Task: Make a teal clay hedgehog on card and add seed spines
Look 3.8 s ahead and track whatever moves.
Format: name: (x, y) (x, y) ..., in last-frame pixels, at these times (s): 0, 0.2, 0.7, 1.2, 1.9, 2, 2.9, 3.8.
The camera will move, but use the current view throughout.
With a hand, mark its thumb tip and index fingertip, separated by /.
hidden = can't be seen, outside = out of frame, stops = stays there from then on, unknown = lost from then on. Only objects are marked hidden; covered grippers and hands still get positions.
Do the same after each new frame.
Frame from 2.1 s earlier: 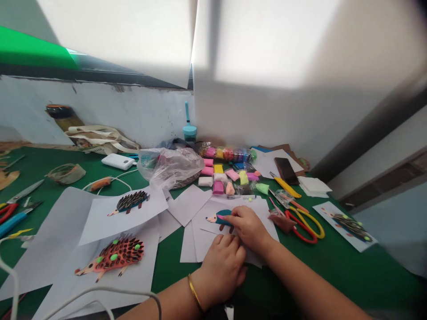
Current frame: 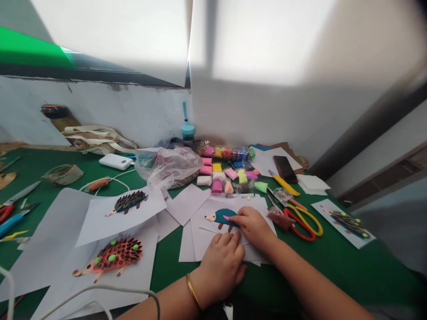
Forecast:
pink plastic sculpting tool: (228, 218) (227, 220) (224, 220) (234, 221) (240, 225) (240, 225) (250, 224) (238, 219)
right hand: (236, 220)/(228, 219) (237, 222)/(226, 220) (232, 222)/(223, 222) (245, 222)/(233, 220) (249, 228)/(240, 225) (249, 229)/(240, 225) (256, 227)/(254, 230) (249, 227)/(239, 220)

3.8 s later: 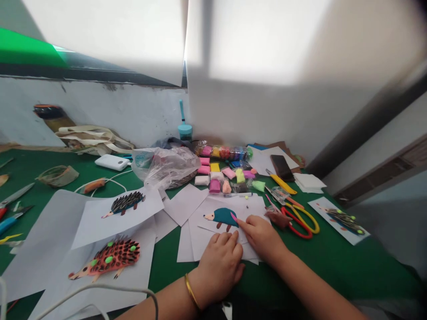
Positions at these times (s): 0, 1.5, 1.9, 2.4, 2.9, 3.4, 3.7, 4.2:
pink plastic sculpting tool: (236, 219) (241, 215) (240, 216) (238, 217) (240, 211) (239, 215) (239, 215) (236, 210)
right hand: (247, 227)/(237, 220) (247, 219)/(241, 215) (248, 223)/(237, 215) (245, 222)/(237, 217) (245, 214)/(242, 214) (243, 216)/(237, 215) (243, 216)/(237, 215) (240, 212)/(234, 211)

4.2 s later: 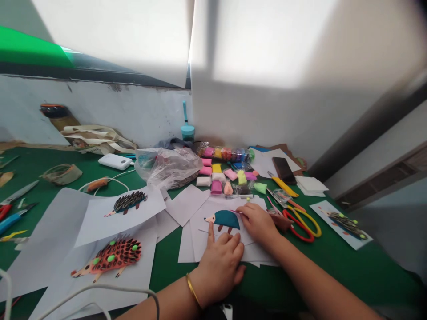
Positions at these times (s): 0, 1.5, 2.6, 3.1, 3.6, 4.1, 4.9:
pink plastic sculpting tool: (237, 212) (233, 209) (231, 203) (234, 214) (239, 227) (238, 218) (241, 227)
right hand: (241, 213)/(235, 213) (238, 211)/(233, 211) (236, 205)/(232, 205) (241, 216)/(233, 215) (247, 234)/(238, 228) (245, 222)/(236, 217) (250, 231)/(242, 227)

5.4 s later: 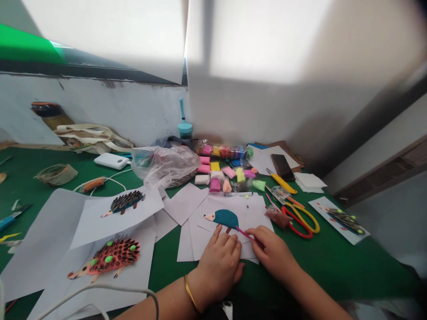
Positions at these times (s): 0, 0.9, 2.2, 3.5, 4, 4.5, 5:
pink plastic sculpting tool: (245, 233) (244, 230) (238, 222) (244, 218) (245, 228) (247, 228) (241, 221)
left hand: (244, 264)/(243, 244) (245, 268)/(244, 244) (249, 278)/(248, 251) stops
right hand: (254, 239)/(244, 234) (249, 237)/(241, 227) (247, 232)/(236, 223) (251, 225)/(242, 217) (251, 236)/(243, 227) (257, 229)/(252, 232) (252, 230)/(241, 222)

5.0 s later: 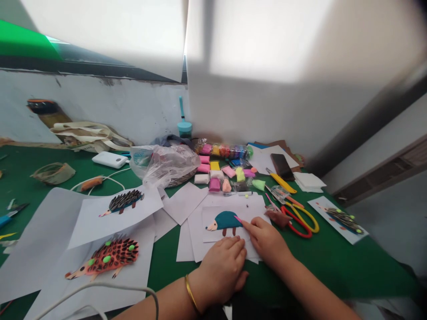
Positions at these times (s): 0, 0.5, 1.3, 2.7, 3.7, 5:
pink plastic sculpting tool: (240, 220) (238, 222) (228, 208) (256, 202) (250, 209) (250, 213)
left hand: (248, 276)/(248, 252) (249, 276)/(249, 252) (246, 275)/(244, 259) (245, 274)/(245, 260) (233, 245)/(238, 242) (229, 247)/(234, 238)
right hand: (252, 229)/(240, 221) (252, 229)/(239, 223) (240, 212)/(228, 208) (263, 213)/(253, 202) (246, 209)/(249, 219) (249, 212)/(247, 214)

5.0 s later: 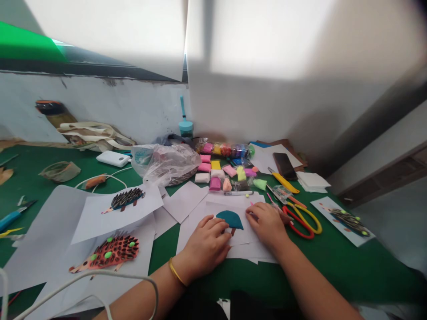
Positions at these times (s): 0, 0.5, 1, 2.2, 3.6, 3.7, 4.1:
pink plastic sculpting tool: (251, 212) (254, 207) (243, 224) (240, 230) stops
left hand: (228, 246)/(233, 237) (230, 249)/(232, 243) stops
right hand: (249, 212)/(247, 213) (258, 210)/(257, 210) (249, 224)/(245, 225) (244, 231)/(244, 234) stops

